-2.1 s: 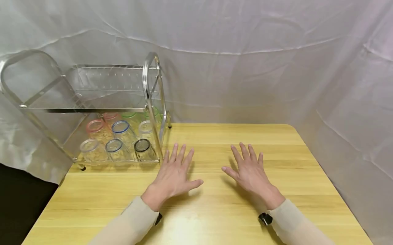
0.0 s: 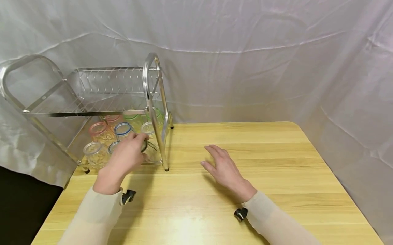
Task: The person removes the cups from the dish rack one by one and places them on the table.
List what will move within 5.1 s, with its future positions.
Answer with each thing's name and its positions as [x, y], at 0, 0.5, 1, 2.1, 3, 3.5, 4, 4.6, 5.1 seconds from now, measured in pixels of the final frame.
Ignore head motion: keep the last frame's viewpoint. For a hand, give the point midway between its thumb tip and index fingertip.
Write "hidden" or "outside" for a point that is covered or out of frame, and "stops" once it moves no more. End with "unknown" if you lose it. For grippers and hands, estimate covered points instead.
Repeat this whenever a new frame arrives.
small smoky gray glass cup: [149, 150] [151, 162] [171, 163] [205, 154] [211, 153] [217, 142] [215, 133] [212, 133] [211, 132]
left hand: [149, 146] [150, 158] [170, 160] [202, 154] [204, 154] [167, 166] [167, 157] stops
right hand: [205, 154] [194, 154] [200, 151] [215, 147] [219, 146] [225, 137] [217, 128] [211, 127] [209, 126]

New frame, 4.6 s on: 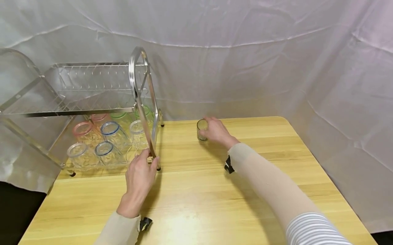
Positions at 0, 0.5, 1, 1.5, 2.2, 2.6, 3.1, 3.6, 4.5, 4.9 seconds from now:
clear colorless glass cup: [139, 133] [139, 133] [139, 133] [139, 133] [139, 133] [142, 133] [142, 133] [141, 133] [136, 142] [132, 157]
left hand: [157, 156] [158, 156] [158, 156] [153, 155] [141, 128] [145, 132] [145, 135] [143, 135] [136, 140] [133, 152]

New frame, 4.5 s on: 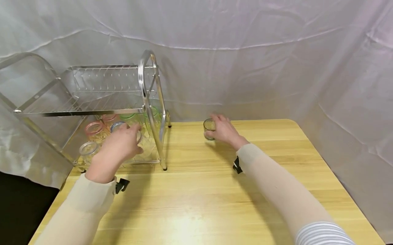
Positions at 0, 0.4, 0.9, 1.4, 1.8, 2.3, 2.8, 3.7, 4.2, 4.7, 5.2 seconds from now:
clear colorless glass cup: [144, 142] [139, 156] [151, 169] [174, 166] [190, 164] [201, 155] [203, 152] [205, 153] [217, 147] [234, 137] [240, 131]
left hand: [144, 140] [140, 152] [152, 165] [172, 163] [188, 163] [197, 154] [199, 151] [200, 152] [183, 162] [163, 164] [165, 158]
right hand: [208, 123] [210, 124] [216, 129] [223, 135] [221, 138] [214, 143] [211, 146] [213, 147] [225, 141] [240, 131] [243, 125]

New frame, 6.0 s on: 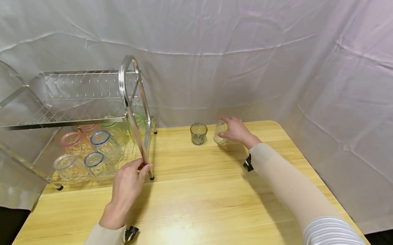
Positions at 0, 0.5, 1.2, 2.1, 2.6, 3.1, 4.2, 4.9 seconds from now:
green glass cup: [137, 126] [137, 126] [137, 126] [137, 126] [137, 126] [140, 126] hidden [129, 143]
left hand: [151, 165] [151, 165] [151, 166] [133, 134] unknown

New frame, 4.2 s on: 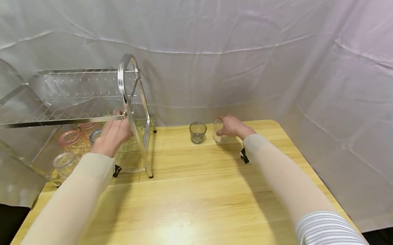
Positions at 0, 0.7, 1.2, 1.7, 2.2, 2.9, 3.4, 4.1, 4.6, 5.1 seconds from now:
green glass cup: hidden [128, 141] [123, 158] [128, 173] [152, 172] [181, 162] [192, 157] [195, 158] [198, 157] [210, 150]
right hand: [218, 125] [219, 124] [219, 124] [220, 125] [220, 131] [214, 142] [209, 147] [205, 151] [207, 150] [219, 144]

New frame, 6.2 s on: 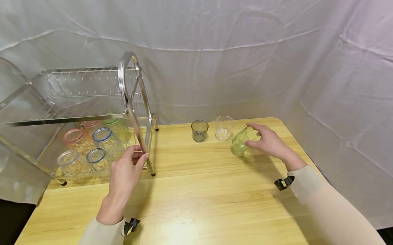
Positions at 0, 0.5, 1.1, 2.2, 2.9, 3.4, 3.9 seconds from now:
green glass cup: [244, 140] [248, 129] [246, 128] stops
left hand: [146, 152] [147, 152] [148, 152] [148, 152] [131, 149] [106, 153] [107, 157]
right hand: [247, 132] [249, 122] [245, 121] stops

